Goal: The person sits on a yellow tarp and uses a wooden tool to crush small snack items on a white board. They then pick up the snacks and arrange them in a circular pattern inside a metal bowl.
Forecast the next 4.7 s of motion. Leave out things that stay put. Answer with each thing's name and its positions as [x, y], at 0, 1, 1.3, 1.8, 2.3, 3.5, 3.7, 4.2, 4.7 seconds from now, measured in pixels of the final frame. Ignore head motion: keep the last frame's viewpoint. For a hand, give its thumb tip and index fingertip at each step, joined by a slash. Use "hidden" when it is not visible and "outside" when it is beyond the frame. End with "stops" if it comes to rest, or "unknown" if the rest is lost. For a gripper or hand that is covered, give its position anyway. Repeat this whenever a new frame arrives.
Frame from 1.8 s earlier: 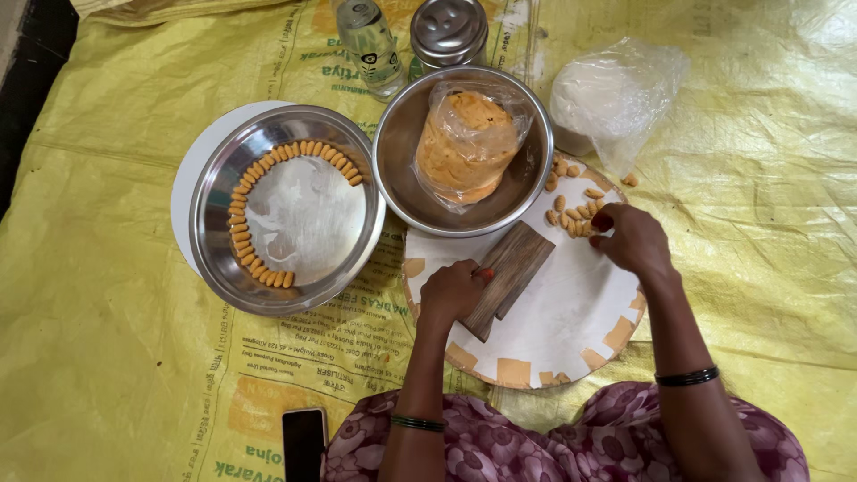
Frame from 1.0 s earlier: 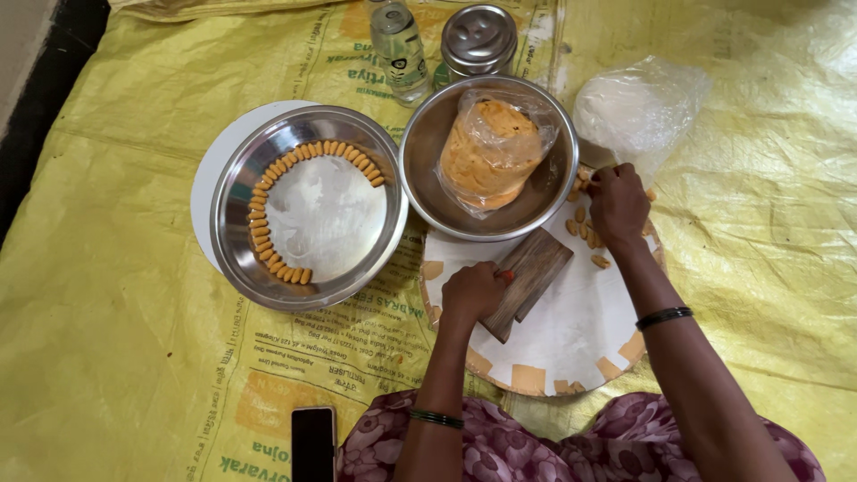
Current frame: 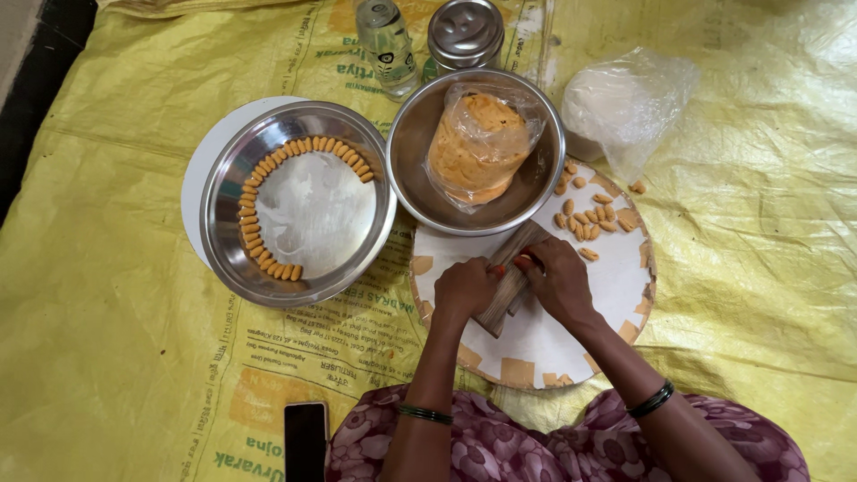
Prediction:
small orange dough piece: hidden hidden hidden hidden [527, 253] [545, 240] [544, 238] [608, 226] hidden
right hand: [519, 261]/[524, 254] [513, 258]/[529, 251] [514, 256]/[534, 253] [519, 249]/[539, 249] [524, 245]/[541, 243] [552, 229]/[557, 226] [546, 231]/[553, 234] [612, 230]/[615, 230] [601, 210]/[602, 205]

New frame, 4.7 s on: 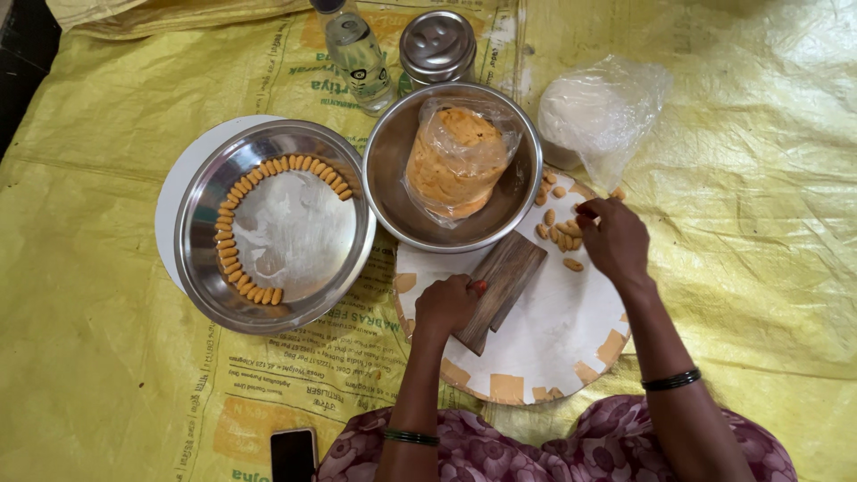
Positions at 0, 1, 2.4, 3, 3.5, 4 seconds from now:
ridged wooden board: [503, 287] [497, 283] [488, 291] stops
small orange dough piece: hidden [535, 260] hidden hidden [507, 266] [513, 259]
right hand: [580, 219]/[581, 214] [532, 264]/[532, 255] [497, 272]/[513, 264] [499, 265]/[516, 261] [505, 260]/[521, 259] [509, 253]/[528, 252]

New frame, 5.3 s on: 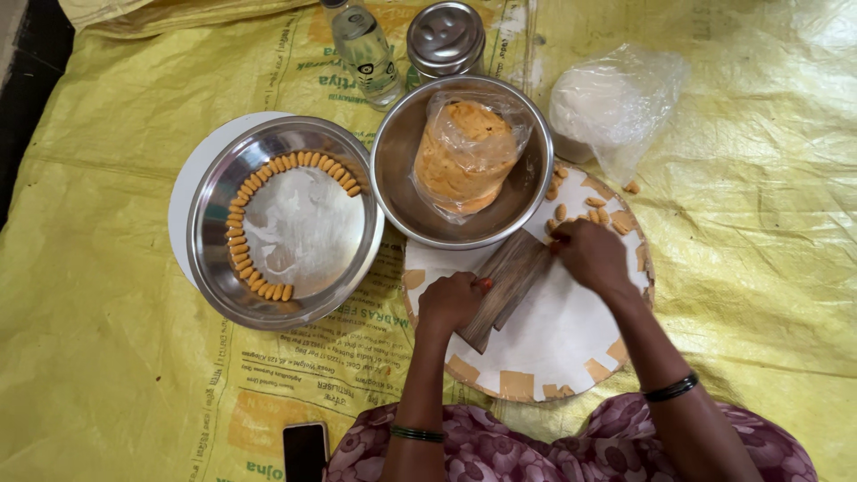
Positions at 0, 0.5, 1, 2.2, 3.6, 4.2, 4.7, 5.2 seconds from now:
right hand: [551, 244]/[554, 238] [597, 214]/[592, 205] [558, 216]/[547, 195] [514, 267]/[514, 257] [504, 265]/[522, 258] [508, 258]/[530, 255] [514, 252]/[535, 248] [520, 247]/[542, 244]

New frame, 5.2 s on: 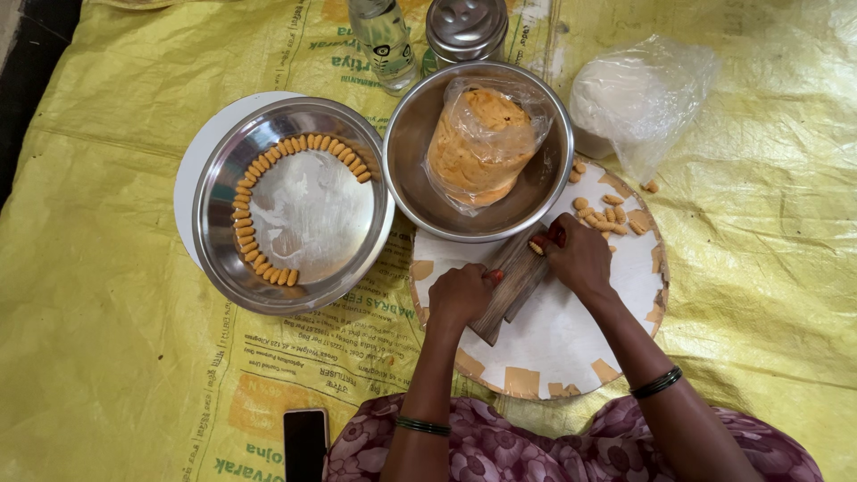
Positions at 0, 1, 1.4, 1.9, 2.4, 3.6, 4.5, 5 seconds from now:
small orange dough piece: [536, 246] [548, 233] [614, 229] hidden hidden hidden hidden hidden
right hand: [532, 240]/[554, 239] [545, 238]/[554, 235] [608, 238]/[616, 226] [594, 199]/[581, 168] [573, 191]/[566, 161] [548, 248]/[549, 238] [521, 266]/[528, 259] [519, 260]/[537, 253]

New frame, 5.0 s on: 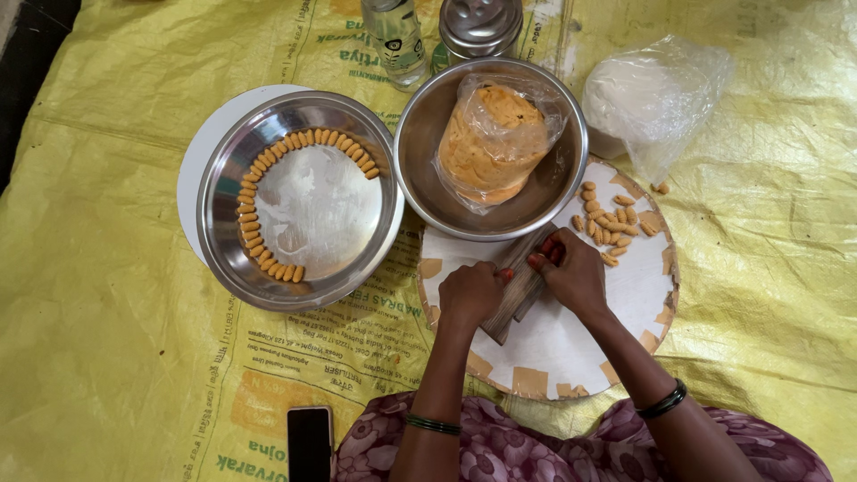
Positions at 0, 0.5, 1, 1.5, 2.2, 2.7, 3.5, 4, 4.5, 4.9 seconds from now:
small orange dough piece: hidden [538, 258] [543, 253] [547, 247] [555, 240] [566, 237] hidden hidden hidden hidden
right hand: [529, 258]/[548, 252] [535, 253]/[553, 250] [541, 245]/[558, 245] [545, 239]/[563, 240] [564, 232]/[564, 225] [558, 240]/[567, 237] [608, 201]/[615, 200] [585, 214]/[589, 208] [538, 255]/[540, 245] [530, 260]/[539, 253]

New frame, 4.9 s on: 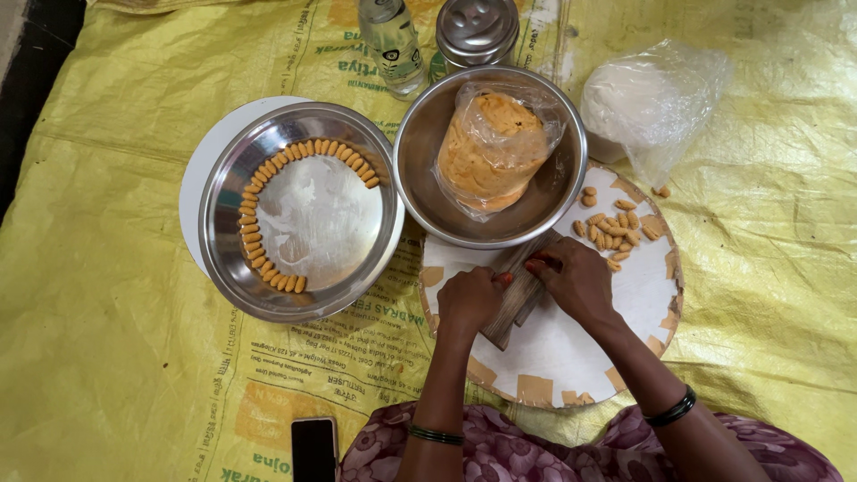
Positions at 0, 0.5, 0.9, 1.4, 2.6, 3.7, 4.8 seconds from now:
small orange dough piece: hidden hidden [533, 262] [536, 255] [544, 248] [567, 232] hidden
small orange dough piece: [589, 201] [589, 201] [589, 201] [589, 201] [589, 201] [589, 201] [561, 233]
right hand: [529, 266]/[537, 259] [529, 263]/[546, 252] [533, 258]/[548, 248] [536, 249]/[552, 243] [544, 239]/[561, 242] [564, 231]/[572, 229] [558, 236]/[561, 227]

